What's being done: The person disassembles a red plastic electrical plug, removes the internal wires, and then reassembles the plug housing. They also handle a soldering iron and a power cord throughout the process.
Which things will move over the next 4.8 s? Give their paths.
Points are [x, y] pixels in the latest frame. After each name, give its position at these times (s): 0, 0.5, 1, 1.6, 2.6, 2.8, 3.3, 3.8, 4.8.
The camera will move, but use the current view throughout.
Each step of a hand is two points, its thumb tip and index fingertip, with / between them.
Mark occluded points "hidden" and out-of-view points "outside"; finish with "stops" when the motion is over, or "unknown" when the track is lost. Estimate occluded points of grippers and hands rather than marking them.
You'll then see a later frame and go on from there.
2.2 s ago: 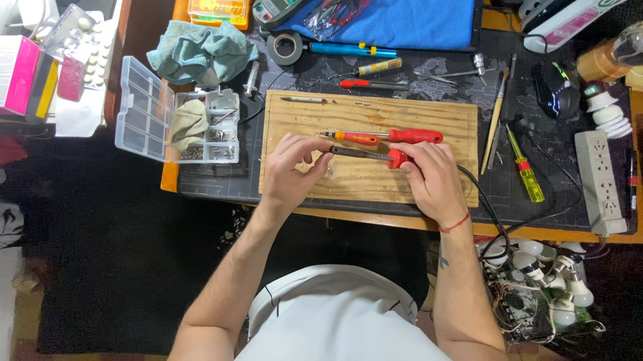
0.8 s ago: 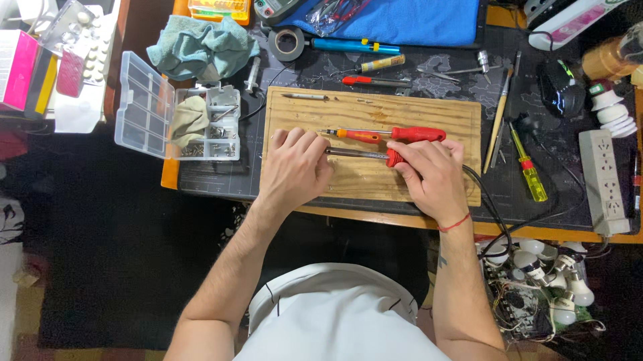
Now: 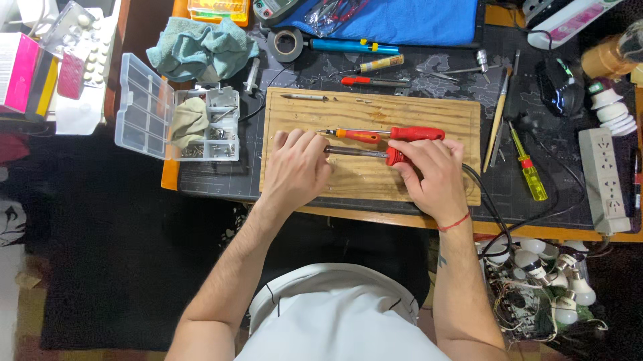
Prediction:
red plastic handle half: [414, 158] [403, 156] [397, 159] stops
left hand: [319, 161]/[321, 154] [326, 146]/[329, 138] [365, 163]/[368, 156] [376, 158]/[379, 158] [375, 159]/[375, 157] stops

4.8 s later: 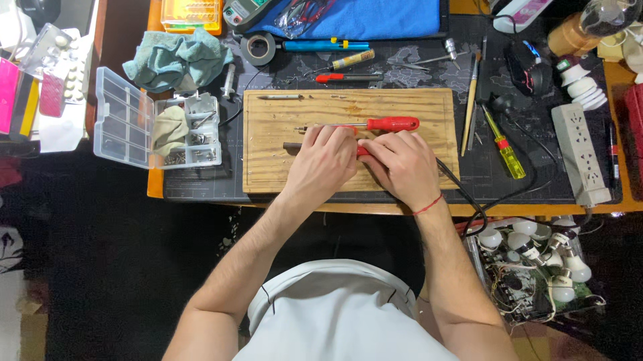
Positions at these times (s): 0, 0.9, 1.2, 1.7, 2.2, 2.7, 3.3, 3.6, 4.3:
left hand: [349, 153]/[347, 150] [352, 149]/[349, 146] [351, 154]/[347, 151] [348, 155]/[352, 143] [353, 154]/[351, 142] [352, 154]/[351, 140] [350, 148]/[349, 147] [333, 134]/[336, 128] [343, 140]/[343, 130]
right hand: [362, 154]/[362, 143] [363, 153]/[364, 142] [364, 152]/[364, 142] [365, 153]/[367, 142] [363, 154]/[364, 142] [365, 154]/[365, 143] [364, 155]/[366, 145] [362, 154]/[361, 140] [349, 139]/[347, 137]

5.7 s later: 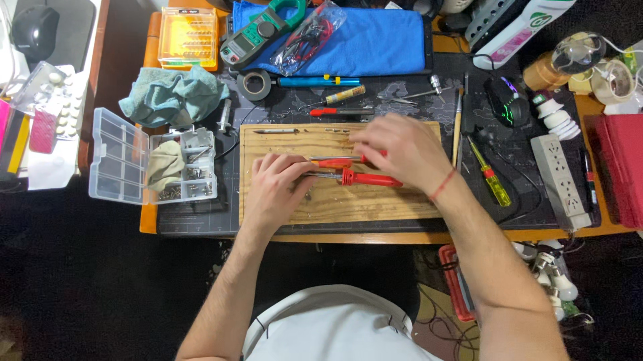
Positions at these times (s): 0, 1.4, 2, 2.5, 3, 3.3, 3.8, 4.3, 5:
soldering iron with metal shaft: [328, 175] [313, 187] stops
red plastic handle half: [370, 179] [354, 188] [354, 188] [355, 185] [357, 186] [359, 182] [361, 183] [366, 184] [367, 184]
left hand: [313, 178]/[316, 170] [332, 199]/[332, 178] [359, 197]/[359, 180] [361, 191]/[358, 181] [364, 191]/[363, 184] [364, 189]/[364, 179] [370, 187]/[368, 177] [374, 185]/[387, 175] [383, 184]/[389, 185]
right hand: [356, 146]/[353, 142] [377, 193]/[378, 179] [373, 190]/[372, 181] [372, 195]/[380, 194] [370, 191]/[378, 172] [372, 186]/[380, 168] [371, 188]/[383, 167] [372, 188]/[386, 183] [370, 189]/[383, 186]

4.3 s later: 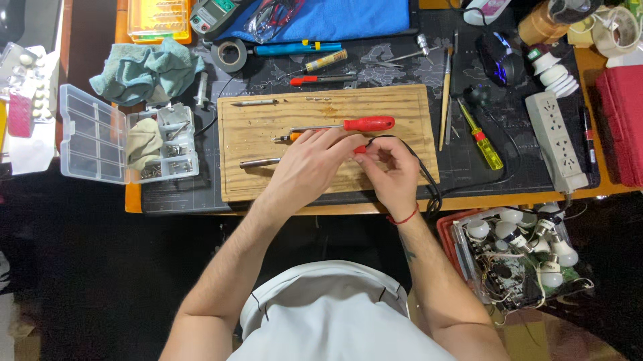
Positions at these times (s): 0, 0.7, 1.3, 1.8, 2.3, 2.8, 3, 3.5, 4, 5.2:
red plastic handle half: [347, 150] [348, 150] [349, 150] [343, 145] [336, 144] [329, 141] [325, 139] [330, 137] [333, 144] [376, 98]
left hand: [352, 149]/[365, 138] [361, 147]/[369, 149] [364, 157]/[366, 150] [355, 152]/[364, 139] [319, 149]/[326, 145] [312, 142]/[321, 139] [310, 137]/[316, 132] [314, 134]/[316, 132] [319, 150]/[317, 128] [315, 158]/[316, 146]
right hand: [355, 156]/[369, 150] [353, 157]/[366, 153] [360, 156]/[365, 155] [354, 157]/[364, 155] [355, 152]/[364, 147] [353, 156]/[361, 150] [353, 158]/[359, 154] [358, 157]/[360, 155] [349, 149]/[347, 133] [378, 103]/[375, 88]

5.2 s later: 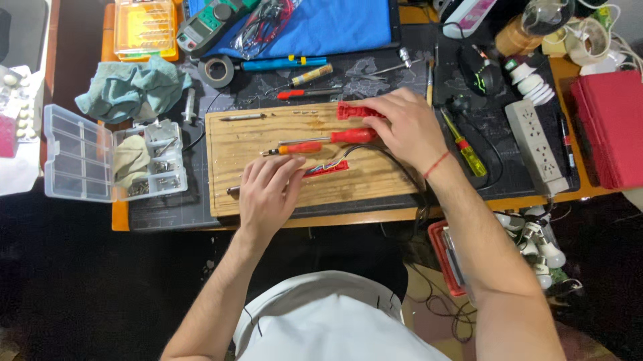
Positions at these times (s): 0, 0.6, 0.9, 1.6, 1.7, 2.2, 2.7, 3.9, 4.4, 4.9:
soldering iron with metal shaft: [286, 178] [283, 176] [273, 178] [273, 173] [274, 174] [273, 170] [281, 174] stops
red plastic handle half: [323, 169] [323, 169] [323, 169] [317, 167] [319, 168] [323, 178] [372, 127] [357, 108] stops
left hand: [303, 171]/[304, 159] [270, 170]/[293, 163] [277, 176]/[280, 159] [269, 178]/[272, 172] [269, 178]/[274, 173] [269, 175]/[276, 165] [275, 180]/[279, 174] [286, 176]/[290, 168] stops
right hand: [363, 116]/[360, 101] [351, 117]/[351, 101] [342, 155]/[337, 146] [342, 169]/[340, 166] [344, 168]/[340, 166] [347, 173]/[345, 172] [394, 133]/[396, 136] [381, 114]/[383, 106] [377, 156]/[379, 147] [380, 154]/[380, 149]

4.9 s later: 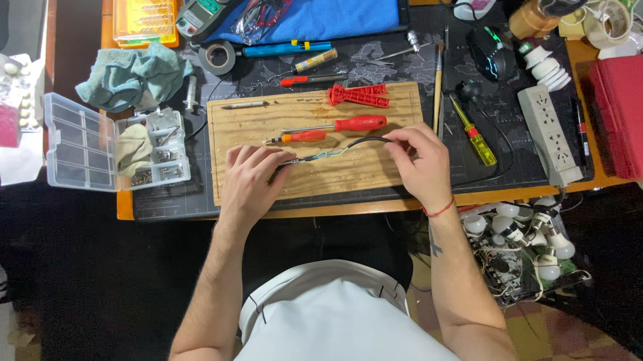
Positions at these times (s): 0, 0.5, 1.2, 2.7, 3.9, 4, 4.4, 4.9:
soldering iron with metal shaft: [287, 162] [279, 168] [272, 169] [284, 163] [301, 158] [298, 158] [288, 160] [287, 159]
black power cord with plug: [468, 90] [468, 90] [468, 90] [468, 90] [480, 115] [455, 138] [438, 155] [453, 144]
left hand: [290, 166]/[293, 159] [327, 166]/[327, 158] [342, 159]/[342, 152] [351, 157]/[354, 152] [379, 159]/[385, 142] [379, 161]/[384, 142] [379, 163]/[378, 149] [375, 162]/[381, 151]
right hand: [385, 142]/[384, 137] [379, 147]/[381, 143] [376, 151]/[374, 146] [415, 149]/[411, 144] [488, 136]/[496, 129] [474, 151]/[483, 143] [447, 160]/[453, 148] [471, 147]/[444, 154]

